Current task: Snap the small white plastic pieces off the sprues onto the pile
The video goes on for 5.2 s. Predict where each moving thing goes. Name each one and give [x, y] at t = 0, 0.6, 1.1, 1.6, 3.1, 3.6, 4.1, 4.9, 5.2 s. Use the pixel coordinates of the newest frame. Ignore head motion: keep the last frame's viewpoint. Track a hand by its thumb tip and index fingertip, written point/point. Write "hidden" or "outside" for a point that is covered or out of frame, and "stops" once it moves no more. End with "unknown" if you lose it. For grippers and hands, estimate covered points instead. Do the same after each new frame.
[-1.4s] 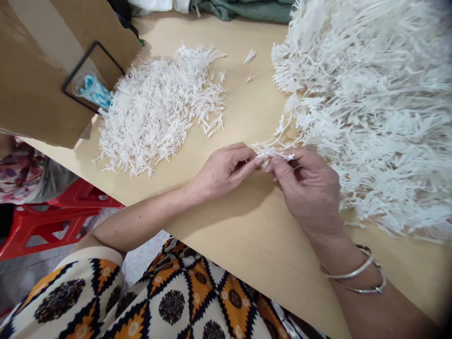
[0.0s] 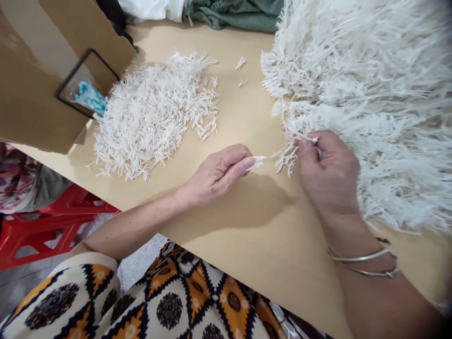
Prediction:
white branching plastic sprue: [293, 149] [295, 144] [272, 167] [278, 177] [260, 182] hidden hidden [273, 192] [265, 181]
left hand: [262, 157]/[244, 176] [229, 135]/[220, 113] [238, 142]/[241, 129] [260, 171]/[251, 171] [238, 173]/[244, 172] [257, 192]/[264, 188] [240, 151]/[249, 140] [243, 165]/[243, 169] [253, 169]/[253, 174]
right hand: [296, 145]/[289, 149] [310, 144]/[305, 145] [224, 237]/[217, 189] [310, 152]/[308, 155] [287, 176]/[259, 163] unknown

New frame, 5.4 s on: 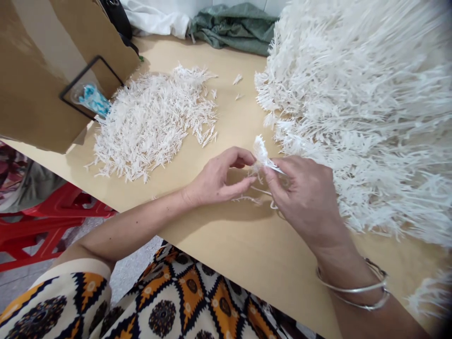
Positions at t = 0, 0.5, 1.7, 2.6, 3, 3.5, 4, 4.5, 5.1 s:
white branching plastic sprue: [263, 179] [252, 176] [253, 197] [250, 194] [250, 199] [250, 195] [245, 190] [242, 193] [245, 196]
left hand: [256, 178]/[254, 164] [254, 166]/[250, 152] [245, 155]/[237, 164] [253, 173]/[244, 164] [215, 129]/[204, 139] [240, 155]/[237, 149] [249, 165]/[238, 166] [238, 151]/[229, 159] [233, 151]/[228, 160]
right hand: [264, 169]/[260, 170] [253, 175]/[254, 165] [250, 173]/[254, 184] [246, 175]/[256, 173] [248, 177]/[254, 179] [248, 174]/[254, 172] [243, 176]/[248, 172] [247, 178]/[248, 184] [249, 180]/[253, 188]

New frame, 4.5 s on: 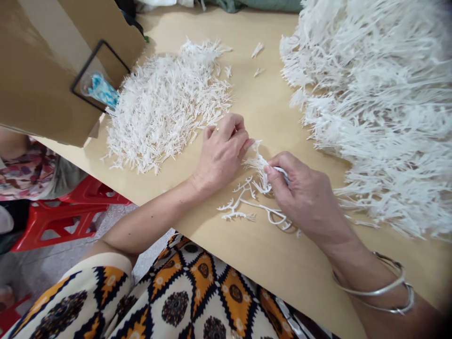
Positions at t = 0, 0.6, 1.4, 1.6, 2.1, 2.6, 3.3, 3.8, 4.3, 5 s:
white branching plastic sprue: [260, 186] [263, 189] [263, 191] [263, 194] [260, 194] [287, 186] [277, 188] [270, 192] [268, 195] [272, 193]
left hand: [256, 138]/[244, 148] [249, 139]/[243, 149] [280, 159]/[261, 160] [276, 159]/[255, 166] [280, 175]/[261, 183] [220, 117]/[206, 87] [268, 149]/[275, 150] [262, 152]/[261, 144] [247, 150]/[254, 151] [266, 151]/[261, 151]
right hand: [265, 169]/[267, 176] [268, 172]/[273, 181] [270, 162]/[278, 175] [273, 164]/[273, 175] [281, 158]/[279, 168] [289, 150]/[291, 159] [280, 154]/[282, 157] [268, 165]/[274, 165] [268, 167]/[269, 165] [268, 157]/[274, 156]

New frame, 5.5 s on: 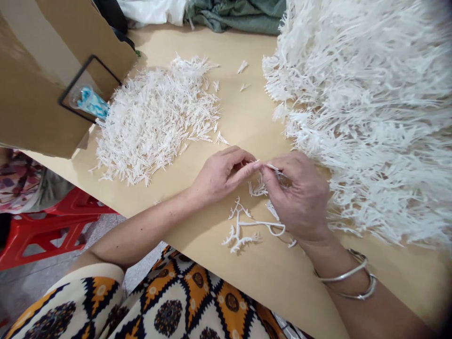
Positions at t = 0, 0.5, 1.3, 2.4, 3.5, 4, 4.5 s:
white branching plastic sprue: [260, 202] [256, 206] [273, 199] [262, 204] [268, 207] stops
left hand: [266, 166]/[256, 168] [265, 173]/[242, 182] [242, 145]/[237, 143] [264, 171]/[251, 176] [223, 130]/[215, 146] [245, 168]/[248, 163] [225, 151]/[235, 146]
right hand: [264, 167]/[262, 171] [261, 168]/[268, 178] [280, 156]/[284, 161] [263, 168]/[266, 168] [298, 150]/[292, 141] unknown

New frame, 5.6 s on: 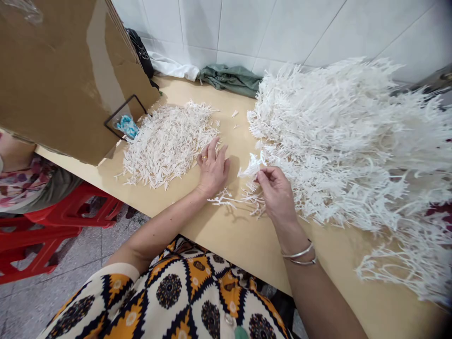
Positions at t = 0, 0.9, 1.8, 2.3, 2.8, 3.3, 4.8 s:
white branching plastic sprue: [247, 185] [240, 181] [242, 186] [248, 184] [250, 187] [243, 187] [240, 192]
left hand: [226, 159]/[227, 147] [240, 166]/[240, 162] [221, 151]/[217, 142] [246, 174]/[244, 172] [228, 154]/[227, 159] [248, 173]/[246, 165] [244, 166]/[234, 170]
right hand: [257, 173]/[258, 173] [239, 175]/[249, 160] [242, 177]/[242, 178] [249, 173]/[247, 177] [257, 169]/[258, 176] [243, 176]/[245, 182] [241, 176]/[247, 188]

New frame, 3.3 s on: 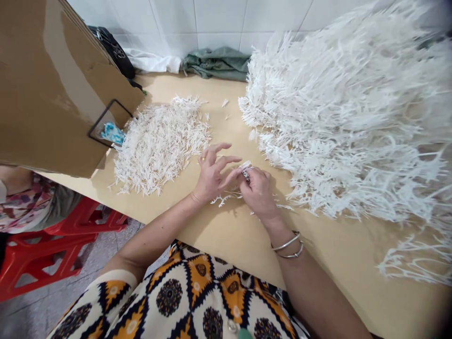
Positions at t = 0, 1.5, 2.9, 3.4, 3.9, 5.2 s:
white branching plastic sprue: [239, 185] [234, 191] [243, 203] [255, 191] [265, 181] [247, 193]
left hand: [240, 170]/[238, 162] [235, 164]/[226, 168] [211, 145]/[207, 149] [275, 282]/[275, 275] [226, 217]/[230, 217] [244, 166]/[241, 163]
right hand: [238, 173]/[240, 180] [233, 174]/[241, 187] [244, 172]/[248, 185] unknown

